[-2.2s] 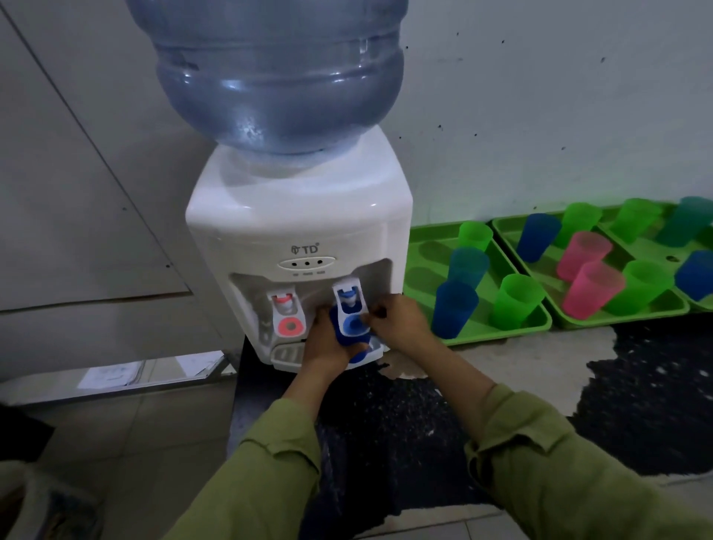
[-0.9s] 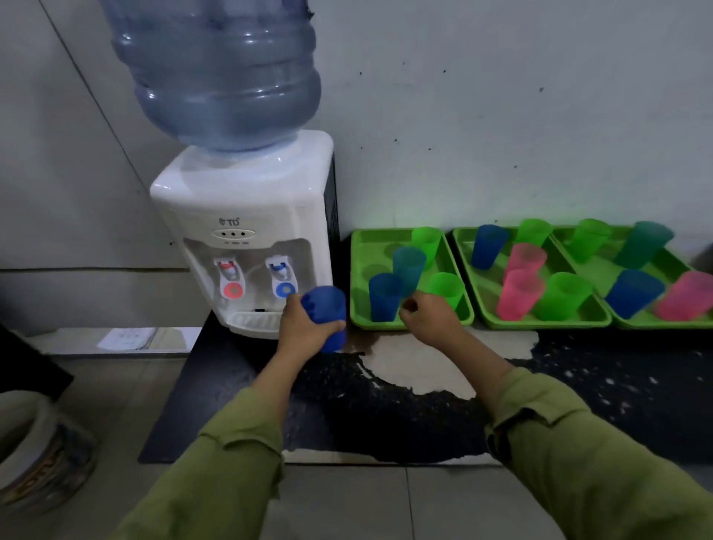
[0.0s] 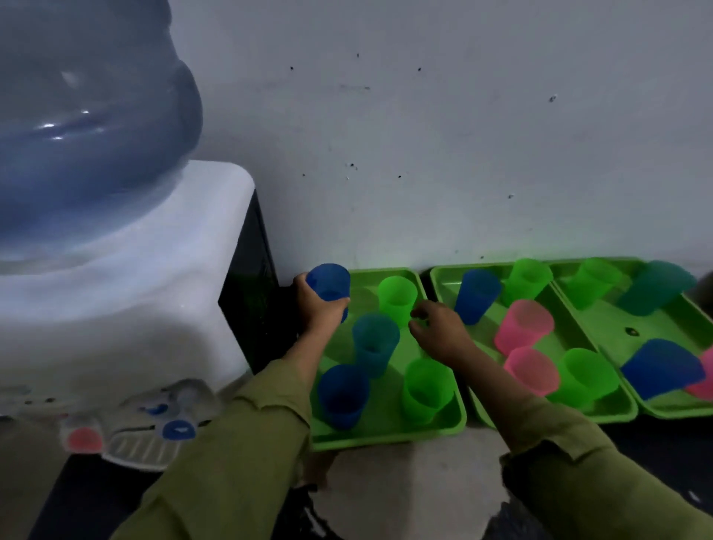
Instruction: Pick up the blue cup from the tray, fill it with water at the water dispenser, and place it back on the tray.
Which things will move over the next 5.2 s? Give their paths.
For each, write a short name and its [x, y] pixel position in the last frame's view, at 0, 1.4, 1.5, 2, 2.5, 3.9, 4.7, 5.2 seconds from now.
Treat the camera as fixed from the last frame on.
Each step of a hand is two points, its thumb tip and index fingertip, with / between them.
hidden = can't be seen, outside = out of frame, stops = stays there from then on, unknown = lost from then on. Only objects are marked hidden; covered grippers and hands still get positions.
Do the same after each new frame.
dark blue plastic cup: [330, 289] [333, 315] stops
teal-blue plastic cup: [375, 342] [375, 342] [379, 342] [390, 324] [326, 384] [127, 441] [122, 438] [122, 437]
red dispenser tap lever: [84, 439] [84, 439] [84, 439] [84, 439] [84, 439] [120, 424] [91, 416] [101, 407]
left hand: [349, 297]/[311, 276] [400, 350]/[363, 302] [396, 353]/[364, 308] [412, 332]/[374, 288] [347, 419]/[316, 343] [60, 435]/[69, 426] outside outside
right hand: [410, 323]/[413, 313] [434, 340]/[438, 340] [436, 338]/[440, 338] [402, 363]/[407, 300] [322, 428]/[334, 368] [81, 477]/[138, 418] stops

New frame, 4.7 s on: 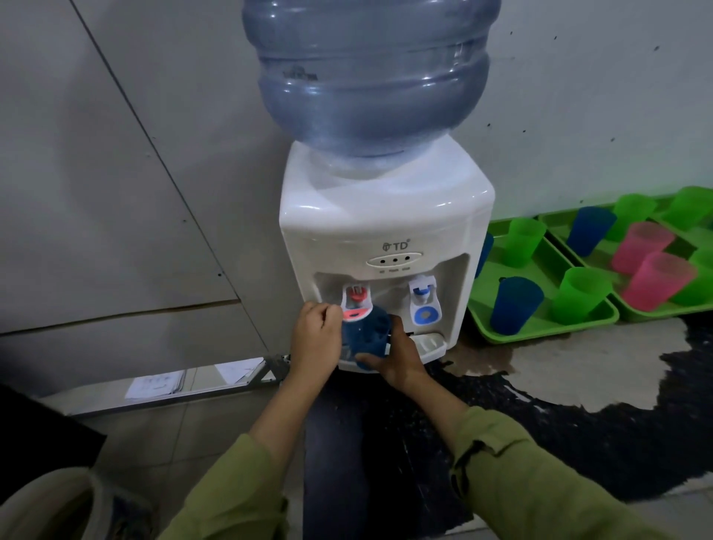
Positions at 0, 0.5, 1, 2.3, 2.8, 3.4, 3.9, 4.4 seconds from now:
teal-blue plastic cup: [365, 336] [366, 336] [366, 335] hidden hidden [368, 338] [371, 339] [388, 361]
red dispenser tap lever: [355, 313] [353, 311] [353, 311] [353, 311] [353, 311] [358, 323] [366, 325] [366, 324]
left hand: [331, 310]/[338, 330] [326, 291]/[295, 283] [326, 287]/[301, 265] [328, 294]/[303, 269] [337, 293]/[339, 314] [349, 314]/[343, 325] [353, 323]/[353, 322] [343, 334]/[344, 340]

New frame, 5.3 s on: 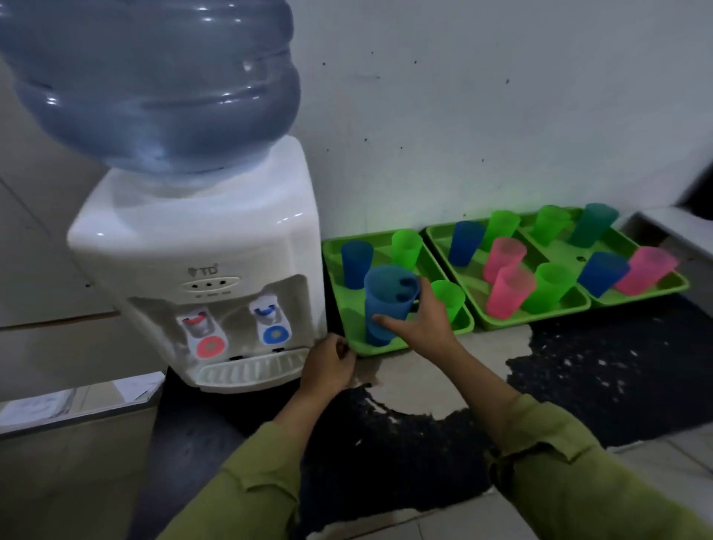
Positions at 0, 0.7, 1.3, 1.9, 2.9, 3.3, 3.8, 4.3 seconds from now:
teal-blue plastic cup: [390, 298] [406, 246] [394, 275] [399, 279] stops
dark blue plastic cup: [379, 332] [379, 332] [379, 332] [379, 332] [348, 324] [298, 360] [282, 348] [282, 343]
left hand: [353, 351]/[347, 346] [388, 339]/[357, 312] [386, 340]/[353, 312] [379, 342]/[356, 319] [305, 390]/[296, 375] [266, 396]/[258, 372] [279, 385]/[265, 346] [301, 363]/[272, 329]
right hand: [374, 316]/[400, 280] [400, 260]/[415, 234] [395, 290]/[401, 259] [409, 289]/[406, 262] [335, 340]/[359, 296] [279, 375]/[303, 334] [262, 364]/[294, 329] [288, 330]/[298, 328]

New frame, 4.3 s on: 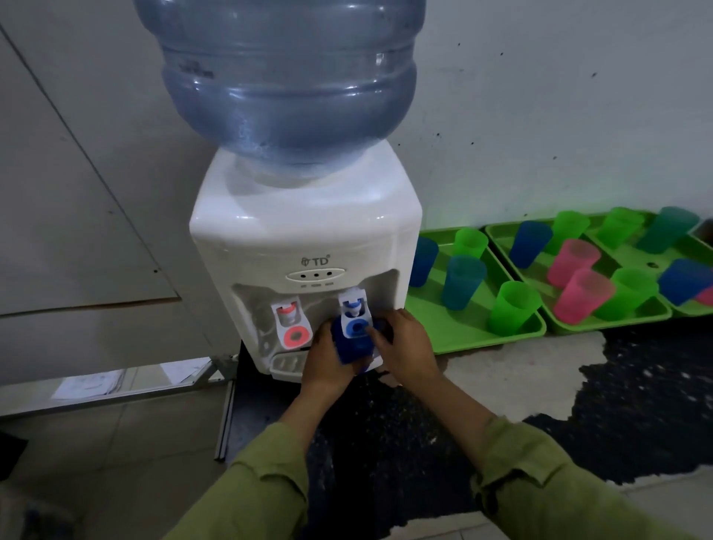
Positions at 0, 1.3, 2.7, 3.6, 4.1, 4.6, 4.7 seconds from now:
left hand: [374, 360]/[343, 325] [372, 358]/[345, 323] [371, 359]/[343, 325] [373, 360]/[344, 329] [366, 365]/[339, 330] [331, 309]/[345, 318] [344, 313]/[350, 323]
right hand: [366, 326]/[374, 325] [399, 294]/[415, 298] [388, 287]/[409, 271] [388, 287]/[407, 274] [389, 315]/[408, 306] [345, 368]/[369, 335] [343, 364]/[368, 332]

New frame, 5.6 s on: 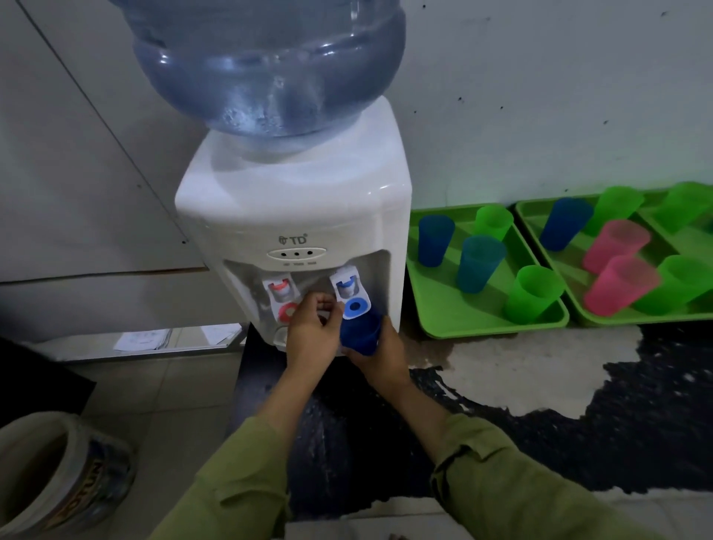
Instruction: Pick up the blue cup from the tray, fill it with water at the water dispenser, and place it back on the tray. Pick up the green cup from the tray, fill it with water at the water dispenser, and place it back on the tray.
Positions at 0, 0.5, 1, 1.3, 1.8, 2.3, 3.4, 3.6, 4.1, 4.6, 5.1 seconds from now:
dark blue plastic cup: [361, 330] [407, 353] [464, 291] [455, 296] stops
green plastic cup: [533, 293] [533, 293] [533, 293] [533, 293] [533, 293] [534, 293] [483, 327] [418, 356] [294, 356] [297, 325] [302, 325]
left hand: [338, 303]/[334, 303] [362, 343]/[364, 351] [431, 346]/[425, 328] [436, 339]/[424, 321] [450, 353]/[442, 338] [556, 320]/[515, 283] [514, 340]/[472, 305] [442, 368]/[409, 335] [308, 363]/[286, 341] [310, 339]/[287, 312] [298, 324]/[286, 306]
right hand: [344, 352]/[366, 324] [389, 378]/[417, 344] [446, 314]/[475, 287] [447, 316]/[465, 289] [486, 325]/[490, 305] [570, 328]/[577, 296] [531, 370]/[525, 345] [474, 378]/[471, 355] [352, 358]/[348, 336] [322, 343]/[326, 318] [289, 347]/[316, 314]

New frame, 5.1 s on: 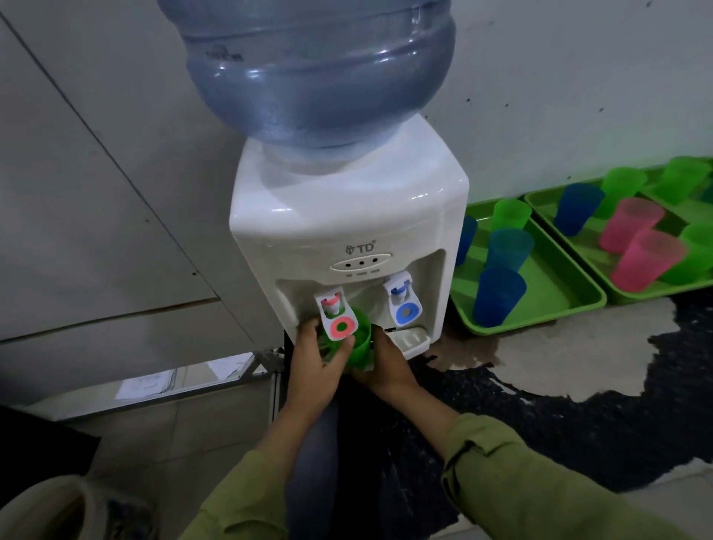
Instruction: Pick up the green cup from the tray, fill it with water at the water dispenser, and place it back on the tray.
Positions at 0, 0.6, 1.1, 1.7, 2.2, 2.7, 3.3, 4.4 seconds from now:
red dispenser tap lever: [342, 326] [337, 338] [323, 319] stops
left hand: [352, 337]/[337, 321] [316, 331]/[326, 343] [304, 315]/[316, 328] [305, 316]/[315, 331] [305, 317]/[318, 329] [301, 314]/[317, 327] [306, 316]/[318, 330] [308, 316]/[319, 328]

